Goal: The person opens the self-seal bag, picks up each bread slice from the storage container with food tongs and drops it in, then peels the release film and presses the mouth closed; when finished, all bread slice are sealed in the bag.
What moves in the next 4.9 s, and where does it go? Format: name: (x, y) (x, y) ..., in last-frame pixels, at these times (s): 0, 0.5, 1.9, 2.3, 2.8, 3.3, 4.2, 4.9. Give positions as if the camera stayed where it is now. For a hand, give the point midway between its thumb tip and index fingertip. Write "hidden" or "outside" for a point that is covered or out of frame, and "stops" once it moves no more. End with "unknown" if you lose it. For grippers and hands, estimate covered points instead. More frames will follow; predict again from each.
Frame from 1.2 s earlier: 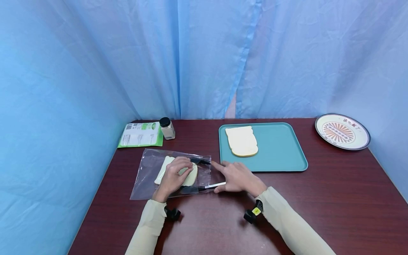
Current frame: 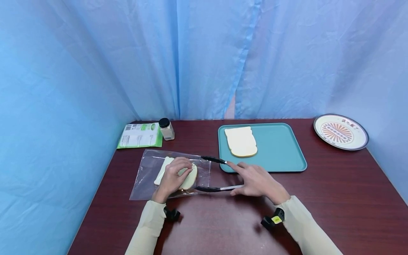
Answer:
black-tipped metal tongs: (232, 176) (244, 173) (262, 168) (259, 167) (257, 169) (256, 168) (256, 168) (259, 168)
right hand: (231, 177) (245, 172) (264, 166) (261, 165) stops

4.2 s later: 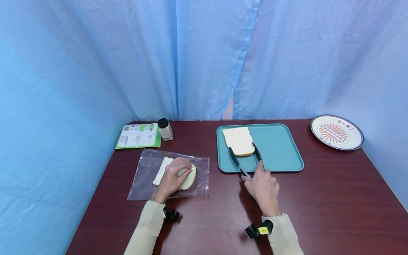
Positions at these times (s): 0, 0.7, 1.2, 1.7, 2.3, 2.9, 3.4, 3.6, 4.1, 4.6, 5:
black-tipped metal tongs: (254, 168) (257, 168) (261, 170) (268, 170) (277, 176) (279, 185) (274, 193) (271, 195) (266, 196) (263, 196) (259, 194)
white bread slice: (238, 141) (239, 140) (240, 140) (245, 140) (248, 144) (243, 153) (236, 162) (232, 167) (225, 173) (220, 176) (217, 178)
right hand: (256, 168) (259, 168) (263, 169) (271, 170) (280, 175) (280, 186) (276, 193) (273, 195) (267, 197) (265, 196) (262, 194)

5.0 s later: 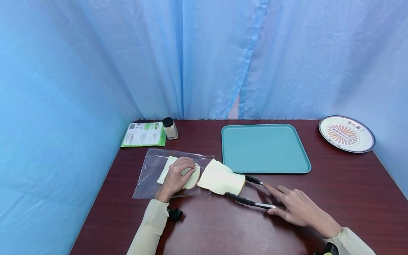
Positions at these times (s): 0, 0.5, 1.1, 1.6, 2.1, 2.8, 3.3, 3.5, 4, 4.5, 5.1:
black-tipped metal tongs: (265, 196) (261, 190) (253, 184) (246, 180) (240, 179) (230, 177) (225, 177) (223, 177) (219, 176) stops
white bread slice: (221, 178) (217, 178) (211, 176) (204, 175) (198, 174) (190, 173) (185, 172) (184, 172) (180, 171) stops
right hand: (267, 196) (262, 190) (256, 184) (248, 181) (241, 178) (232, 176) (226, 176) (224, 176) (220, 176) stops

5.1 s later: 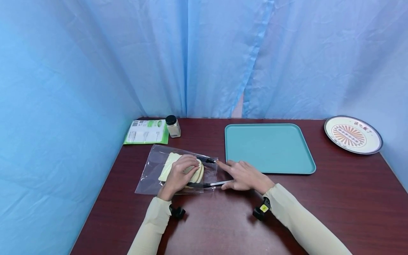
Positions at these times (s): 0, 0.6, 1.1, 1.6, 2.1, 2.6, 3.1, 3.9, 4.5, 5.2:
black-tipped metal tongs: (219, 174) (219, 173) (223, 174) (233, 175) (243, 176) (257, 175) (276, 175) (308, 179) (334, 183) (356, 185)
right hand: (221, 174) (221, 173) (225, 173) (234, 175) (244, 176) (259, 175) (278, 174) (310, 178) (336, 180) (360, 183)

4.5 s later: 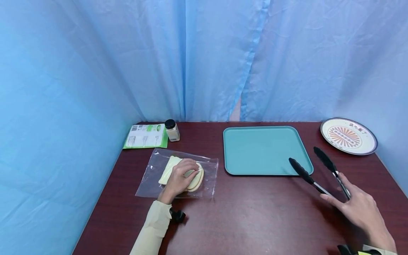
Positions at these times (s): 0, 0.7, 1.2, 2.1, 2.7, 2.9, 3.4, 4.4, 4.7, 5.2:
black-tipped metal tongs: (330, 183) (353, 185) (357, 187) (354, 190) stops
left hand: (203, 170) (203, 170) (203, 170) (203, 169) (203, 170) (203, 170) (204, 170) (205, 171) (204, 169) (204, 155)
right hand: (333, 180) (356, 183) (358, 186) (354, 185) (350, 182) (340, 176) (314, 174) (271, 166) (260, 162) (242, 155)

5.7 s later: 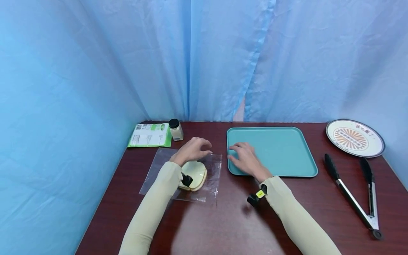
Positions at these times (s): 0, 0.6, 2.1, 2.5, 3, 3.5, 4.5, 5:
right hand: (231, 152) (224, 154) (221, 152) (221, 152) (221, 152) (222, 154) (225, 156) (228, 158)

